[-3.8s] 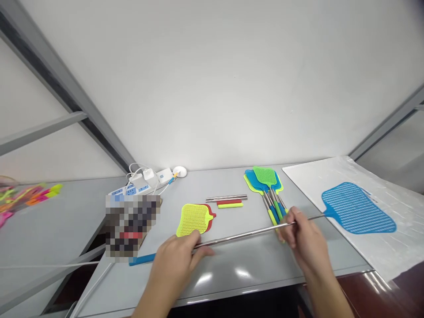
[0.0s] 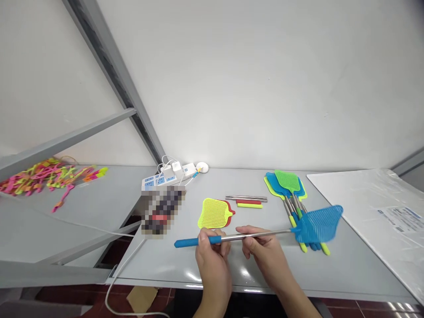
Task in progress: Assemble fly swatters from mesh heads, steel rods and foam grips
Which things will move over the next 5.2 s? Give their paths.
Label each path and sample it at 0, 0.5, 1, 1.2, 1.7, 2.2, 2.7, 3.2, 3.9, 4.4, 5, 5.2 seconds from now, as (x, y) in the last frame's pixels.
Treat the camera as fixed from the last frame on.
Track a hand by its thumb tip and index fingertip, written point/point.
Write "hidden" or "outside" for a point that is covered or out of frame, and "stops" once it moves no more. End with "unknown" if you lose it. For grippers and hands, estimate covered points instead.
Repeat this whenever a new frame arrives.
blue telescopic fly swatter: (317, 224) (271, 209) (349, 228) (352, 167) (288, 179) (292, 183) stops
yellow-green foam grip: (249, 205) (249, 205) (249, 205) (249, 205) (249, 205) (249, 205) (249, 205) (249, 205) (249, 205) (246, 211) (244, 282) outside
telescopic steel rod: (246, 196) (246, 196) (246, 196) (246, 196) (246, 196) (246, 196) (246, 196) (240, 193) (248, 213) (249, 209) (269, 307) outside
left hand: (202, 229)/(214, 248) (187, 228)/(201, 242) unknown
right hand: (243, 237)/(237, 232) (267, 220)/(271, 243) (277, 225)/(269, 228) (321, 212)/(314, 221) (300, 202)/(297, 200) (298, 202)/(299, 196) (271, 195)/(267, 192) (245, 192)/(244, 193) (251, 213)/(247, 207) (248, 213)/(249, 210) (254, 296)/(250, 279) outside

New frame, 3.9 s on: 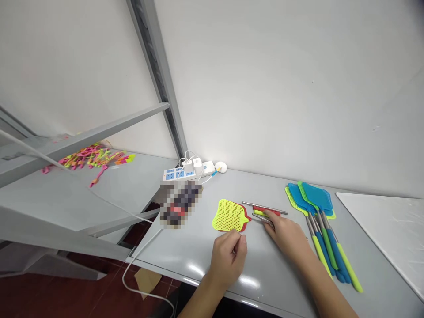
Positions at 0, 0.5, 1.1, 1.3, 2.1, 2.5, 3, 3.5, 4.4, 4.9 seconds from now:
yellow-green mesh swatter head: (229, 216) (229, 216) (229, 216) (229, 216) (229, 216) (229, 216) (229, 216) (229, 216) (227, 221) (225, 225)
yellow-green foam grip: (262, 214) (262, 218) (261, 296) outside outside outside (233, 260) (208, 248) (231, 205) (236, 181)
telescopic steel rod: (265, 221) (266, 217) outside outside hidden outside (265, 257) (224, 228) (240, 186) (253, 163)
left hand: (243, 240)/(235, 254) (241, 241)/(234, 257) outside/(263, 305) outside outside outside (211, 242)/(229, 250) (207, 241)/(211, 256) (231, 204)/(238, 212) (247, 174)/(249, 180)
right hand: (268, 221)/(264, 214) (265, 220)/(266, 218) (277, 316)/(269, 294) outside unknown

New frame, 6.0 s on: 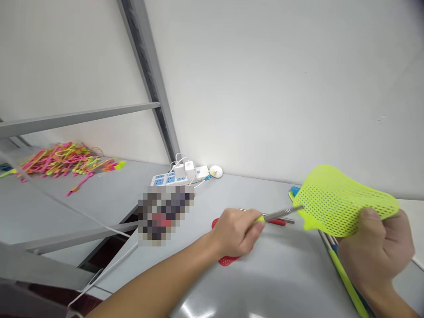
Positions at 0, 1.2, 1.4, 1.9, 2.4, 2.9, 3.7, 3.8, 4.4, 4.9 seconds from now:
yellow-green mesh swatter head: (341, 203) (327, 195) (327, 197) (342, 203) (332, 204) (340, 203) (406, 204) (406, 209) outside outside
yellow-green foam grip: (255, 221) (253, 218) (250, 217) (255, 219) (256, 219) hidden hidden hidden (203, 193) (196, 183)
telescopic steel rod: (282, 213) (274, 210) (272, 207) (274, 215) (274, 215) (288, 229) (300, 218) (299, 217) (300, 216) (285, 192)
left hand: (258, 222)/(260, 227) (256, 220)/(262, 219) (254, 217)/(258, 218) (257, 222)/(263, 222) (259, 221)/(261, 221) (277, 239)/(269, 248) (261, 226)/(251, 233) (261, 224)/(252, 231) (251, 208)/(234, 210) (232, 190)/(225, 191)
right hand: (366, 209)/(362, 209) (341, 201)/(335, 193) (335, 202)/(322, 198) (319, 207)/(311, 223) (309, 208)/(309, 231) (316, 213)/(320, 246) (350, 193)/(355, 217) (342, 195)/(345, 220) (318, 209)/(329, 238) (372, 186)/(374, 217)

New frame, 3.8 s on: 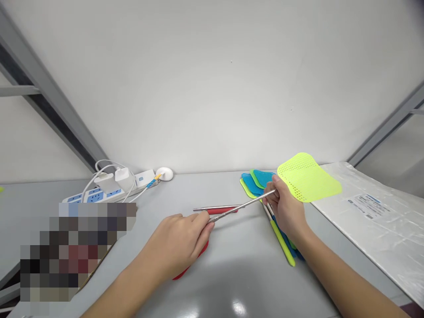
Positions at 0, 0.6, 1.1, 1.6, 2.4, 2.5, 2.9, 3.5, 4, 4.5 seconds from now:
yellow-green mesh swatter head: (307, 178) (360, 205) (369, 166) (386, 179) (360, 172) (358, 171) (388, 171) (414, 177) (406, 169) (398, 174)
yellow-green foam grip: hidden (132, 210) (115, 201) (84, 232) (43, 200) (47, 199) (88, 230) (138, 213) (168, 202) (171, 203)
telescopic steel rod: (242, 206) (241, 205) (229, 184) (233, 206) (211, 190) (210, 189) (247, 202) (233, 189) (270, 191) (274, 192)
left hand: (209, 224)/(201, 235) (196, 211)/(180, 218) (175, 196)/(169, 199) (201, 212)/(188, 220) (150, 188)/(141, 206) (153, 188)/(145, 205) (198, 208)/(191, 218) (147, 183)/(139, 203) (164, 191)/(157, 211) (169, 193)/(156, 214)
right hand: (270, 177)/(274, 198) (254, 194)/(265, 218) (289, 165)/(293, 189) (263, 188)/(272, 214) (287, 169)/(291, 193) (287, 168)/(291, 192) (262, 183)/(270, 205) (282, 172)/(287, 196) (275, 177)/(279, 199) (272, 178)/(275, 205)

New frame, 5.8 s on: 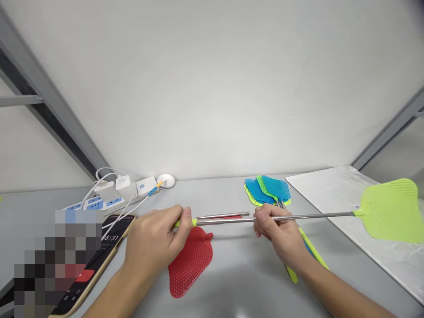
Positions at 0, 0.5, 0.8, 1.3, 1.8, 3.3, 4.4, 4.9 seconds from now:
yellow-green mesh swatter head: (392, 210) (396, 232) (358, 203) (346, 214) (313, 185) (269, 191) stops
yellow-green foam grip: (183, 223) (202, 236) (185, 225) (206, 237) (174, 218) (297, 257) hidden hidden
telescopic steel rod: (275, 218) (281, 236) (259, 216) (262, 230) (232, 205) (280, 215) hidden hidden
telescopic steel rod: (223, 215) (223, 215) (223, 215) (223, 215) (223, 215) (223, 215) (216, 239) (210, 225)
red foam grip: (227, 217) (227, 217) (227, 217) (227, 217) (227, 217) (227, 217) (228, 245) (220, 236)
left hand: (185, 211)/(171, 234) (205, 227)/(193, 250) (188, 215)/(173, 238) (205, 226)/(193, 251) (177, 207)/(165, 229) (220, 235)/(225, 234) (230, 249)/(224, 248) (226, 235)/(220, 246)
right hand: (257, 212)/(264, 233) (239, 240)/(253, 253) (255, 214)/(253, 218) (238, 239)/(238, 231) (289, 189)/(265, 187) (277, 214)/(287, 228) (239, 241)/(246, 245) (220, 240)/(227, 250)

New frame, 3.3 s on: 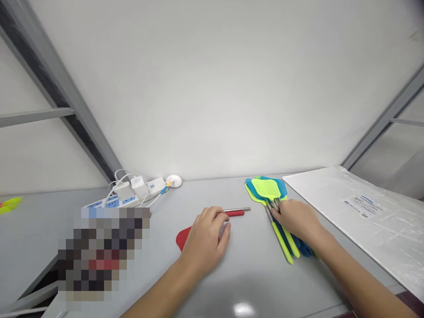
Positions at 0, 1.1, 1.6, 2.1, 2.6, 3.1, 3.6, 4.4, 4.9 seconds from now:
telescopic steel rod: (233, 210) (222, 227) (218, 214) (240, 211) (267, 198) (261, 201) (255, 203) (215, 226) (221, 229)
red foam grip: (234, 214) (232, 233) (227, 223) (212, 226) (229, 227) (223, 231) (221, 228) (196, 229) (211, 230)
left hand: (226, 224)/(231, 224) (235, 237)/(229, 238) (231, 224)/(227, 234) (223, 226)/(221, 235) (232, 233)/(234, 234) (229, 234)/(229, 238) (229, 231)/(229, 235) (201, 213)/(213, 213) (212, 214)/(217, 219)
right hand: (274, 207)/(283, 220) (241, 232)/(248, 235) (226, 230)/(232, 239) (239, 208)/(248, 218) (266, 198)/(259, 206) (254, 201)/(251, 209) (242, 215)/(241, 218) (237, 227)/(231, 225) (228, 234)/(228, 236)

